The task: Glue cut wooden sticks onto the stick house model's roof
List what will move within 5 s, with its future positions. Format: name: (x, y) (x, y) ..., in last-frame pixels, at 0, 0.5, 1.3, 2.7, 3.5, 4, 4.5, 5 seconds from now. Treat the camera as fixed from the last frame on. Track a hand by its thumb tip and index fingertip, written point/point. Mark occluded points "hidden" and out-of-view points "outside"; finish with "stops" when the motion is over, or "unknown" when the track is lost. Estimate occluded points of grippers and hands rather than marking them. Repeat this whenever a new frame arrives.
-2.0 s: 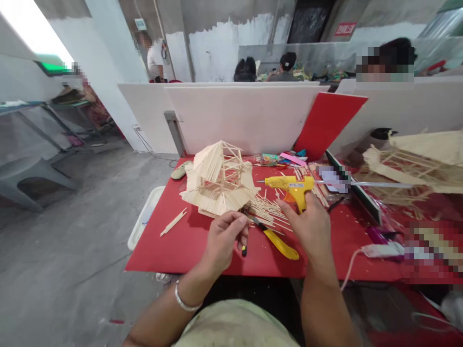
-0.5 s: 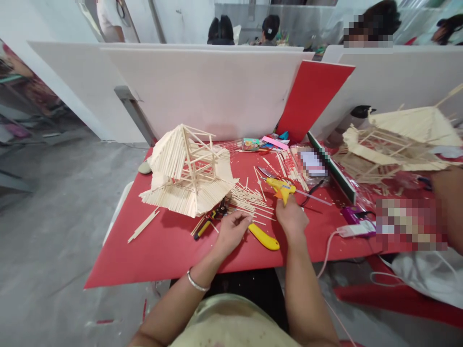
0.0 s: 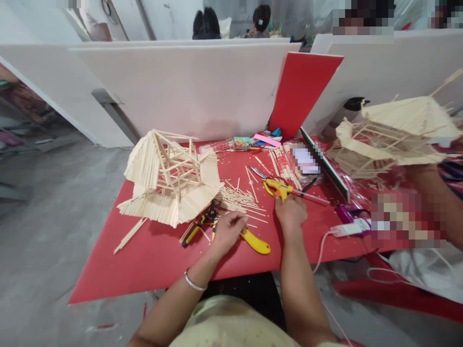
thin wooden stick: hidden hidden hidden (216, 213) (222, 216) (237, 221) (227, 213) (215, 224)
left hand: (248, 217)/(248, 223) (239, 214)/(239, 218) (231, 221)/(232, 225) (204, 232)/(210, 226) (231, 222)/(233, 223) (235, 211)/(239, 214) (231, 214)/(233, 220) (212, 231)/(219, 228)
right hand: (280, 197)/(290, 195) (232, 194)/(232, 194) (227, 192)/(227, 192) (213, 215)/(216, 216) (235, 227)/(231, 230) (243, 231)/(234, 224) (233, 228)/(228, 233) (215, 242)/(215, 240)

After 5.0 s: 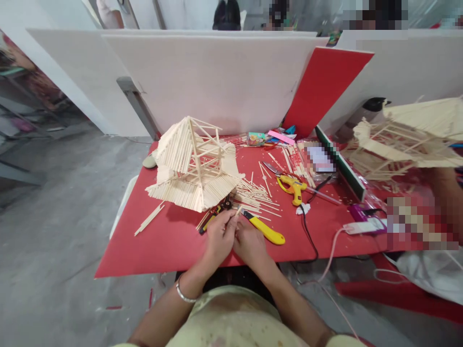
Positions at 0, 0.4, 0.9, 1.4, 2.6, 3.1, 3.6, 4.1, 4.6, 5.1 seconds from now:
black and yellow snips: (217, 211) (232, 214) (254, 206) (274, 203) (244, 195) (249, 209) (264, 205) (262, 202) (257, 207) (257, 207)
thin wooden stick: (238, 212) (225, 218) (247, 212) (261, 202) (196, 163) (221, 171) (240, 207) (236, 205) hidden hidden
left hand: (236, 218)/(241, 216) (219, 223)/(223, 223) (247, 215)/(250, 221) (266, 205)/(269, 207) (196, 178)/(198, 183) (221, 194)/(218, 197) (238, 215)/(239, 217) (233, 210)/(232, 212) (229, 212)/(226, 216) (250, 207)/(249, 209)
right hand: (234, 231)/(233, 230) (231, 230)/(233, 219) (261, 231)/(260, 222) (267, 238)/(262, 216) (236, 230)/(230, 213) (248, 241)/(242, 232) (270, 219)/(281, 205) (264, 203)/(271, 195) (253, 176)/(255, 174) (256, 209)/(250, 210)

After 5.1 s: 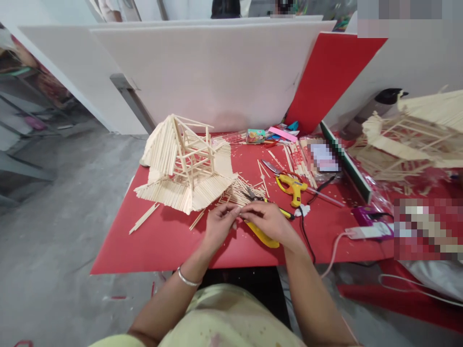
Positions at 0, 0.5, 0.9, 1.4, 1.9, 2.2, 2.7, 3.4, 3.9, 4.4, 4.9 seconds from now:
thin wooden stick: (239, 209) (240, 215) (226, 204) (170, 173) (161, 166) (161, 166) (160, 166) (162, 166) (162, 165) stops
left hand: (241, 209)/(241, 210) (236, 225)/(238, 228) (217, 214)/(219, 218) (163, 186)/(171, 184) (159, 178)/(169, 177) (163, 183)/(162, 182) (160, 176)/(163, 179) (154, 172)/(163, 177) (160, 172)/(169, 172) (164, 169)/(170, 171) (164, 168)/(170, 171)
right hand: (247, 211)/(242, 212) (266, 211)/(271, 195) (234, 209)/(232, 192) (167, 158)/(175, 153) (159, 147)/(168, 146) (160, 149)/(167, 146) (162, 154)/(164, 147) (165, 161)/(160, 144) stops

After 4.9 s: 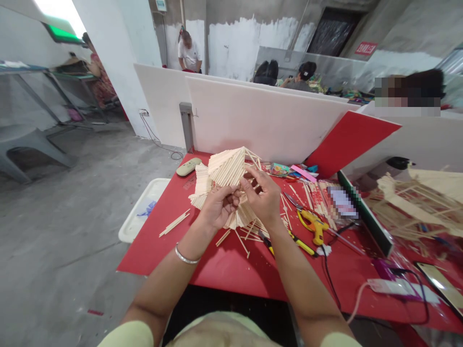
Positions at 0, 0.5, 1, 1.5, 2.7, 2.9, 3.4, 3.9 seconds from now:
black and yellow snips: (269, 238) (269, 238) (269, 238) (269, 238) (269, 238) (269, 238) (269, 238) (290, 236)
thin wooden stick: (240, 183) (240, 183) (240, 183) (240, 183) (241, 189) (245, 205) (298, 240) (297, 234)
left hand: (238, 186)/(238, 189) (237, 186)/(237, 189) (237, 186)/(238, 187) (237, 186)/(239, 187) (236, 202)/(235, 199) (229, 219)/(228, 215) (301, 246)/(299, 256) (299, 238)/(297, 243)
right hand: (244, 181)/(244, 167) (244, 181)/(244, 166) (247, 180)/(244, 167) (248, 177)/(244, 167) (248, 185)/(249, 179) (254, 202)/(255, 194) (304, 243)/(302, 237) (296, 253)/(305, 237)

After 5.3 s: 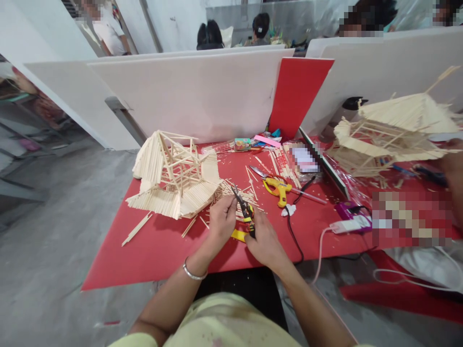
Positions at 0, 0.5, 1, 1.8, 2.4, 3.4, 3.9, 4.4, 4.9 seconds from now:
yellow utility knife: (239, 235) (239, 235) (239, 235) (239, 235) (242, 237) (240, 228) (246, 232) (280, 209) (240, 231)
thin wooden stick: (236, 198) (239, 201) (237, 209) (222, 205) (216, 213) (213, 222) (217, 226) (206, 226) (213, 224)
left hand: (236, 201)/(241, 208) (240, 208)/(245, 214) (237, 214)/(242, 221) (224, 208)/(227, 210) (218, 215)/(221, 216) (218, 221)/(220, 228) (222, 228)/(222, 238) (208, 230)/(210, 238) (220, 225)/(221, 232)

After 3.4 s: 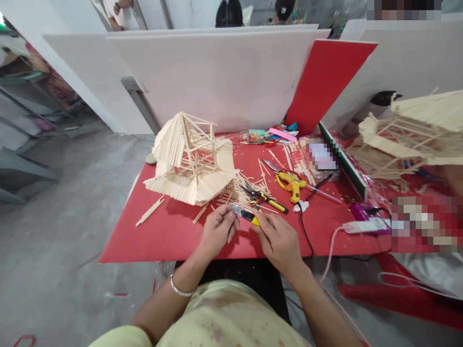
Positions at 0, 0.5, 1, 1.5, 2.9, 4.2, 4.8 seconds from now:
yellow utility knife: (253, 219) (261, 222) (297, 203) (256, 221) (260, 221) (256, 215) (297, 189)
thin wooden stick: (231, 210) (235, 214) (225, 213) (231, 212) (236, 214) (228, 207) (213, 231)
left hand: (237, 210)/(238, 217) (241, 216)/(239, 226) (228, 217)/(228, 225) (240, 213)/(239, 220) (242, 215)/(241, 225) (232, 209)/(237, 217) (220, 218)/(221, 233)
right hand: (257, 228)/(253, 210) (263, 231)/(257, 213) (295, 217)/(295, 200) (258, 229)/(253, 212) (262, 229)/(256, 213) (260, 224)/(253, 207) (293, 204)/(291, 190)

